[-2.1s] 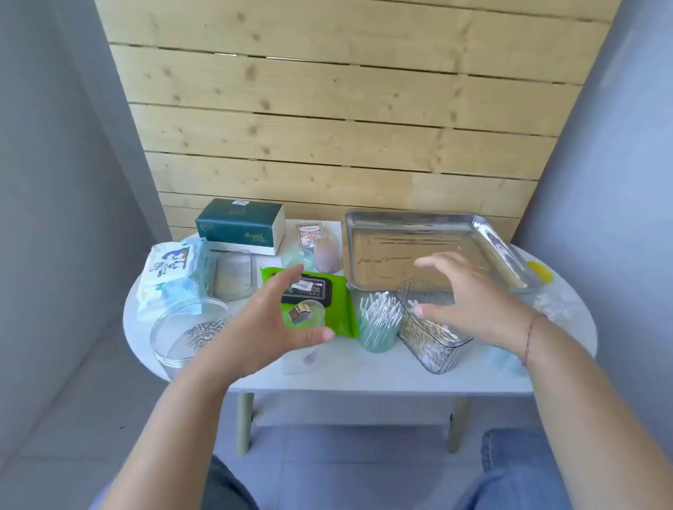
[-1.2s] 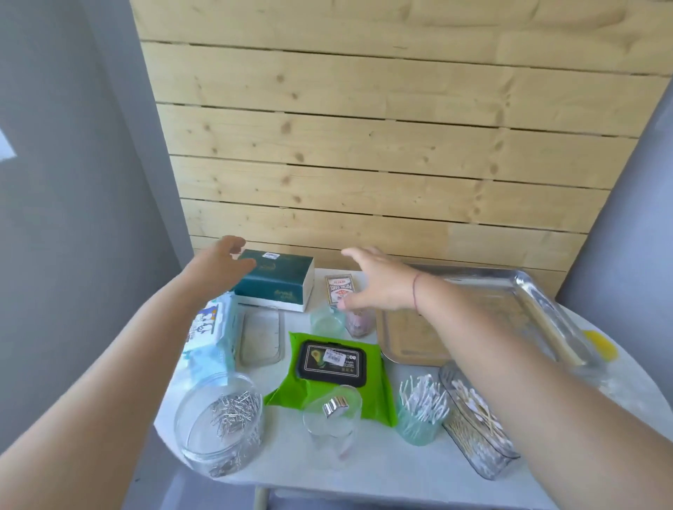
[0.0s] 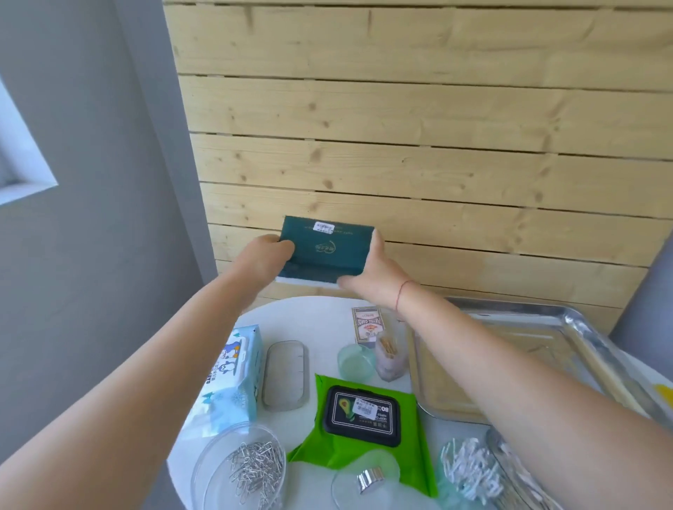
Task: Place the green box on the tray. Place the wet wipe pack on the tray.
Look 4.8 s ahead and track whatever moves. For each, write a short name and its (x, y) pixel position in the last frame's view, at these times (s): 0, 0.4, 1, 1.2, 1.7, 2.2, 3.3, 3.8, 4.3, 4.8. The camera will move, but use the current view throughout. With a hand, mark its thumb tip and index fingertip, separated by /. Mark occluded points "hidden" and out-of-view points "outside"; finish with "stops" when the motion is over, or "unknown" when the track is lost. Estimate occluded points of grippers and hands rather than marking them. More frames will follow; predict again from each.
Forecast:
dark green box: (324, 250) (465, 293) (464, 313) stops
green wet wipe pack: (363, 429) (363, 429) (363, 429) (363, 429) (363, 429) (362, 422) (495, 358) (486, 373) (488, 384) (488, 384)
left hand: (287, 252)/(288, 257) (423, 282)/(437, 287) (435, 296)/(436, 301) (412, 271)/(409, 275) (332, 468)/(354, 368) (330, 443)/(349, 371) (467, 379)/(459, 325) (452, 392)/(469, 342) (436, 355)/(438, 321) (204, 349)/(186, 328)
right hand: (339, 277)/(374, 229) (490, 290)/(483, 292) (474, 302)/(500, 308) (477, 282)/(509, 261) (396, 474)/(374, 393) (382, 462)/(357, 363) (510, 343)/(504, 352) (492, 364)/(501, 369) (473, 306)/(481, 283) (226, 352)/(244, 353)

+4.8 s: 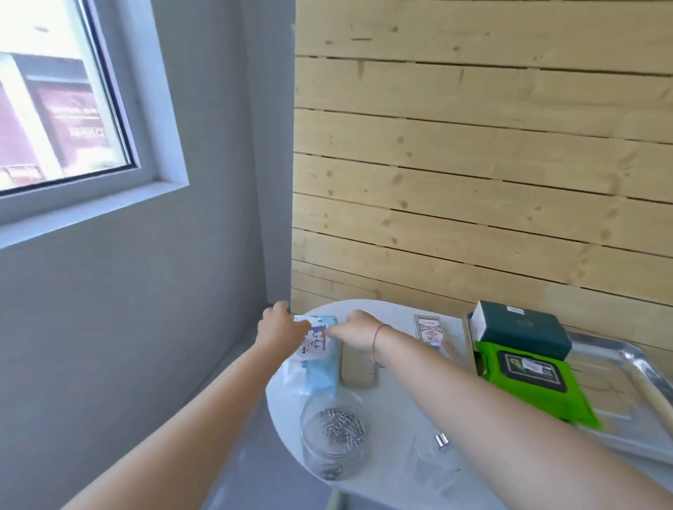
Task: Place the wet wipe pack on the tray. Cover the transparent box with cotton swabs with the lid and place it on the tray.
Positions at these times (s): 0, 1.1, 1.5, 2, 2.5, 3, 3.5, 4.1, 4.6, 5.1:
blue and white wet wipe pack: (313, 352) (356, 295) (510, 304) (533, 358) (525, 360) (552, 364) stops
transparent box of cotton swabs: (585, 492) (585, 492) (585, 492) (585, 492) (585, 492) (585, 492) (573, 481) (568, 396) (363, 310) (311, 314)
transparent rectangular lid: (359, 368) (359, 368) (359, 368) (359, 368) (359, 368) (359, 368) (359, 368) (359, 368) (359, 368) (356, 353)
left hand: (304, 324)/(286, 307) (355, 289)/(358, 284) (491, 283)/(472, 286) (527, 335)/(514, 342) (535, 360)/(503, 328) (523, 336)/(521, 321) (545, 448)/(532, 399) (603, 462)/(555, 359) (365, 332)/(342, 299) (314, 329)/(286, 308)
right hand: (326, 327)/(337, 331) (361, 288)/(361, 280) (544, 295)/(538, 300) (580, 352)/(578, 361) (570, 355)/(569, 365) (586, 332)/(612, 324) (574, 506)/(588, 423) (606, 448)/(597, 342) (419, 277)/(410, 279) (332, 375)/(370, 353)

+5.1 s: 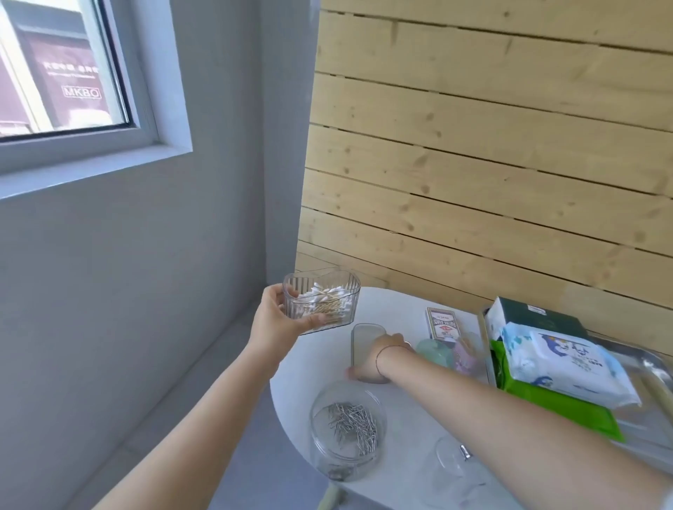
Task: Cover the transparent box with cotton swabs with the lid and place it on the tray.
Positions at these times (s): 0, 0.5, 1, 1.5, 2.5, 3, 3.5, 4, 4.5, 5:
transparent box of cotton swabs: (322, 301) (322, 300) (334, 296) (502, 342) (570, 383) (547, 356) (574, 354) (613, 354) outside (628, 359)
transparent rectangular lid: (367, 345) (367, 338) (382, 309) (594, 315) (587, 351) (558, 324) (582, 323) (622, 325) outside (639, 339)
left hand: (327, 318)/(297, 293) (330, 318)/(299, 293) (341, 312)/(310, 286) (504, 368)/(471, 318) (580, 410)/(536, 344) (555, 382)/(526, 327) (560, 306)/(553, 338) (601, 311)/(589, 335) outside (670, 316)/(622, 318)
right hand: (342, 367)/(381, 345) (360, 361)/(393, 339) (373, 331)/(398, 302) (568, 310)/(592, 212) (553, 372)/(520, 303) (617, 274)/(587, 261) (603, 311)/(579, 333) (647, 317)/(620, 331) outside (656, 338)/(633, 348)

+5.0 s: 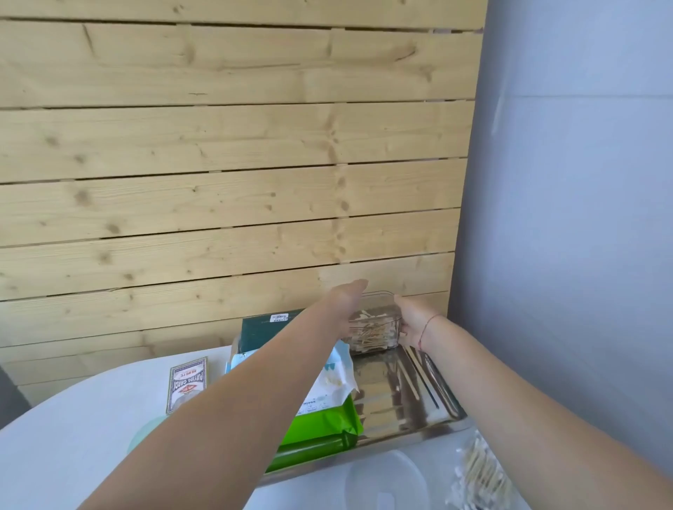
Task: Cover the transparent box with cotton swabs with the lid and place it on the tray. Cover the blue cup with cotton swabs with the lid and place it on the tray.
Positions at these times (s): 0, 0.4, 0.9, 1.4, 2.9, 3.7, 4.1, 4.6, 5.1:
transparent box of cotton swabs: (372, 327) (369, 327) (356, 336) stops
transparent rectangular lid: (373, 304) (371, 304) (359, 310) stops
clear cup lid with silver knob: outside outside outside outside (502, 504) outside outside outside outside
left hand: (370, 279)/(352, 291) (374, 277)/(358, 288) (270, 298)/(277, 300) outside outside/(406, 467) outside/(444, 508) outside outside outside
right hand: (391, 294)/(388, 306) (378, 294)/(382, 304) (352, 289)/(366, 263) outside outside/(476, 460) outside/(454, 486) outside/(433, 503) outside/(462, 488) outside/(457, 487)

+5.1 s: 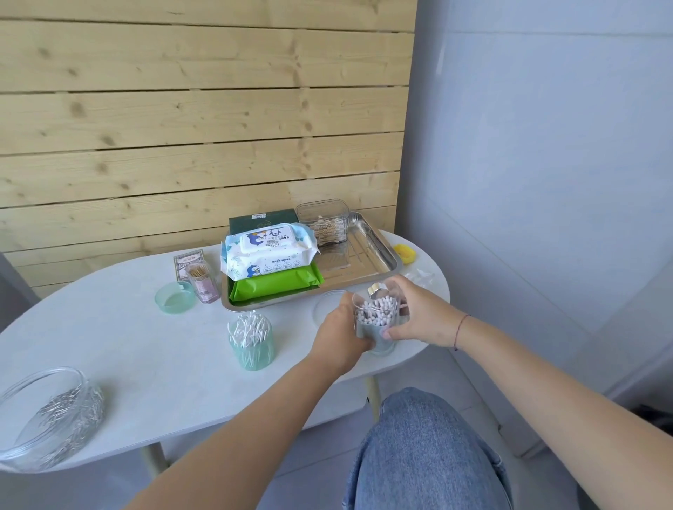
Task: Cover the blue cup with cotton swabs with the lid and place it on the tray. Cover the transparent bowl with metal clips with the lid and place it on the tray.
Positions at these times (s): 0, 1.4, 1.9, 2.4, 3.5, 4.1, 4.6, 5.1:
blue cup of cotton swabs: (376, 323) (360, 226) (330, 236) (327, 232) stops
clear cup lid with silver knob: (377, 309) (361, 217) (330, 229) (326, 225) stops
transparent bowl of metal clips: (49, 419) (49, 419) (49, 419) (49, 419) (49, 419) (49, 419) (75, 396) (119, 372)
transparent round lid: (330, 309) (330, 309) (330, 309) (330, 309) (330, 320) (123, 311) (38, 375) (57, 378)
left hand: (374, 342)/(362, 308) (355, 247)/(342, 227) (341, 251)/(313, 243) (341, 243)/(334, 249) (282, 275)/(288, 254) (92, 337)/(4, 313) (74, 426)/outside (118, 397)/(31, 368)
right hand: (379, 335)/(379, 290) (357, 246)/(355, 231) (335, 241)/(341, 239) (337, 242)/(339, 246) (315, 332)/(343, 291) (137, 354)/(118, 276) (70, 408)/(22, 345) (72, 409)/(52, 349)

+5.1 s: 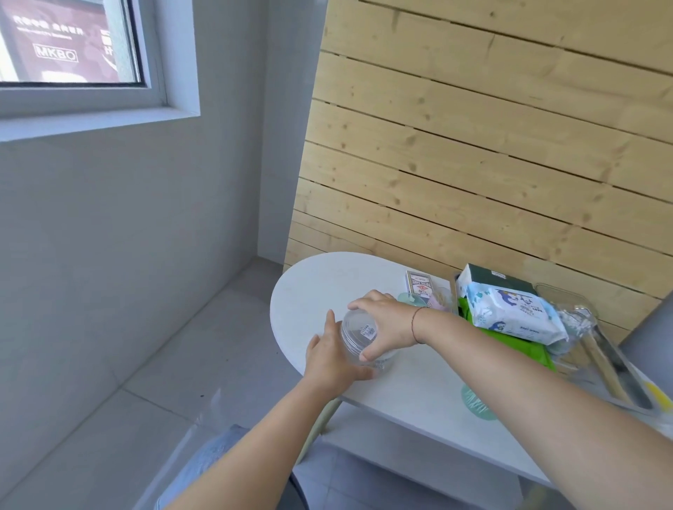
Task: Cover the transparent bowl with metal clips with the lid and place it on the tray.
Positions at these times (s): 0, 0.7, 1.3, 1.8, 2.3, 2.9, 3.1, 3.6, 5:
transparent bowl of metal clips: (365, 343) (368, 330) (442, 338) (441, 324) (439, 342) (457, 311) (511, 309) (619, 350) (565, 359)
transparent round lid: (363, 329) (375, 317) (451, 319) (442, 300) (443, 319) (461, 287) (510, 287) (617, 336) (561, 349)
left hand: (381, 367)/(328, 307) (395, 355)/(349, 303) (430, 292)/(480, 327) (434, 285)/(475, 302) (451, 305)/(493, 339) (442, 280)/(467, 294) (531, 267)/(525, 278) (636, 333)/(623, 331) (630, 373)/(578, 348)
right hand: (358, 357)/(347, 302) (368, 346)/(364, 294) (459, 364)/(434, 285) (440, 301)/(434, 268) (446, 343)/(428, 294) (456, 287)/(472, 255) (503, 289)/(530, 254) (663, 341)/(655, 320) (583, 350)/(591, 358)

